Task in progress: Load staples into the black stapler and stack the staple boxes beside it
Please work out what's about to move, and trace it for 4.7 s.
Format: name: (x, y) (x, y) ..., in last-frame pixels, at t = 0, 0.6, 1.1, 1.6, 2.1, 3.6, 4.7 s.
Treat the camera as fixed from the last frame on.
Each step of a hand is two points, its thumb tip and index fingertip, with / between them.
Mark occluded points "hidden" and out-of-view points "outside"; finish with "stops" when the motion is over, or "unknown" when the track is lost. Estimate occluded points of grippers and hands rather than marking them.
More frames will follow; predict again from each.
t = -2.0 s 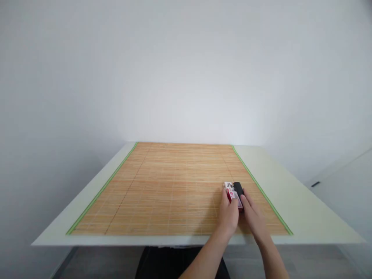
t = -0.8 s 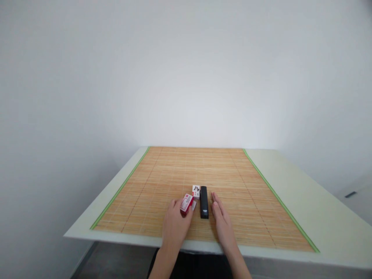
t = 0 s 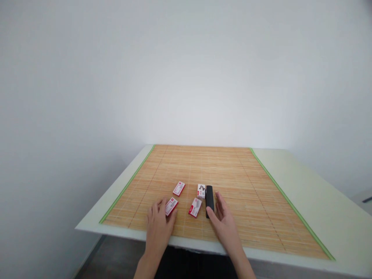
red and white staple box with grey picture: (195, 207) (198, 205) (201, 218) (200, 220) (200, 219) (210, 219) (205, 220)
left hand: (173, 210)/(169, 199) (202, 206)/(200, 194) (202, 217)/(203, 204) (205, 219)/(203, 204) (202, 224)/(199, 209) (201, 224)/(201, 216) (195, 217)/(197, 210)
right hand: (209, 208)/(218, 193) (217, 211)/(217, 202) (218, 204)/(212, 196) (206, 192)/(206, 189) unknown

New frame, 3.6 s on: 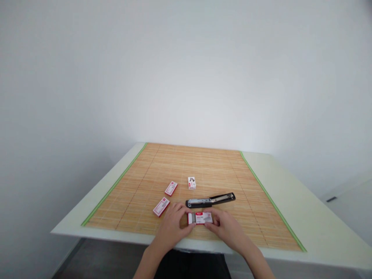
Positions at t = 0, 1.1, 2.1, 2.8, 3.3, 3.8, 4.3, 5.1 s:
black stapler: (209, 201) (209, 201) (209, 201) (209, 201) (208, 200) (195, 202) (209, 208) (212, 209)
red and white staple box with grey picture: (202, 219) (197, 219) (197, 219) (199, 218) (200, 219) (200, 219) (199, 218) (192, 223)
left hand: (193, 224)/(193, 216) (187, 217)/(189, 210) (190, 225)/(190, 216) (196, 228)/(195, 213) (194, 221)/(194, 207) (195, 226)/(193, 211) (201, 227)/(195, 209) (193, 239)/(196, 207)
right hand: (207, 224)/(204, 215) (193, 201)/(193, 202) (201, 215)/(198, 218) (206, 222)/(204, 214) (231, 198)/(227, 190) (196, 204)/(193, 202) (207, 203)/(207, 199) (210, 204)/(211, 201)

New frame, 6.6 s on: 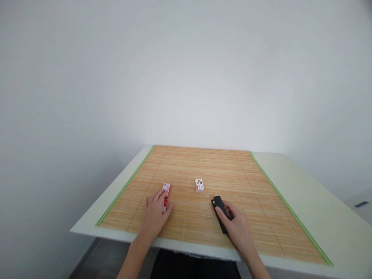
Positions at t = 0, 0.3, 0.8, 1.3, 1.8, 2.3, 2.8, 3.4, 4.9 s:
black stapler: (220, 213) (221, 213) (220, 213) (209, 215) (184, 195) (177, 200) (177, 201) (175, 202) (172, 200)
small white staple box with black picture: (199, 185) (199, 183) (170, 186) (170, 187) stops
red staple box with white label: (166, 189) (165, 190) (161, 189) (162, 190) (162, 190) (160, 191) (163, 190) (159, 191) (159, 189)
red staple box with white label: (169, 209) (169, 209) (169, 209) (165, 207) (160, 205) (156, 204) stops
left hand: (171, 203)/(170, 191) (204, 199)/(207, 185) (175, 196)/(178, 187) (167, 203)/(160, 188) (165, 201)/(160, 187) (159, 199)/(157, 188) (161, 197)/(160, 186) (159, 196)/(158, 185) (158, 207)/(157, 186)
right hand: (219, 209)/(219, 205) (219, 208)/(219, 204) (218, 208)/(219, 205) (208, 233)/(206, 218) (185, 211)/(186, 201) (179, 217)/(180, 205) (178, 218)/(179, 204) (177, 218)/(178, 203) (172, 216)/(174, 202)

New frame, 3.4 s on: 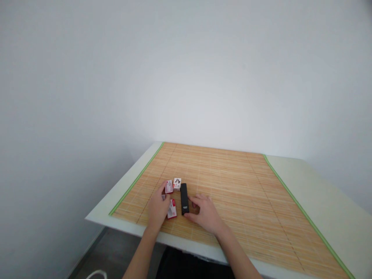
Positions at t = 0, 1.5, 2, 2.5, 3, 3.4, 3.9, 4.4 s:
black stapler: (184, 199) (181, 197) (181, 197) (180, 197) (180, 196) (179, 196) (178, 196) (176, 195)
red and white staple box with grey picture: (172, 208) (172, 200) (172, 200) (171, 200) stops
left hand: (168, 192)/(168, 181) (167, 203)/(166, 182) (163, 206)/(164, 185) (168, 211)/(168, 184) (170, 208)/(173, 185) (169, 209)/(173, 186) (167, 198)/(172, 186) (168, 192)/(171, 185)
right hand: (185, 216)/(187, 201) (181, 214)/(183, 199) (181, 212)/(184, 197) (180, 213)/(183, 197) (180, 212)/(183, 197) (179, 213)/(182, 197) (177, 213)/(181, 197) (175, 211)/(180, 196)

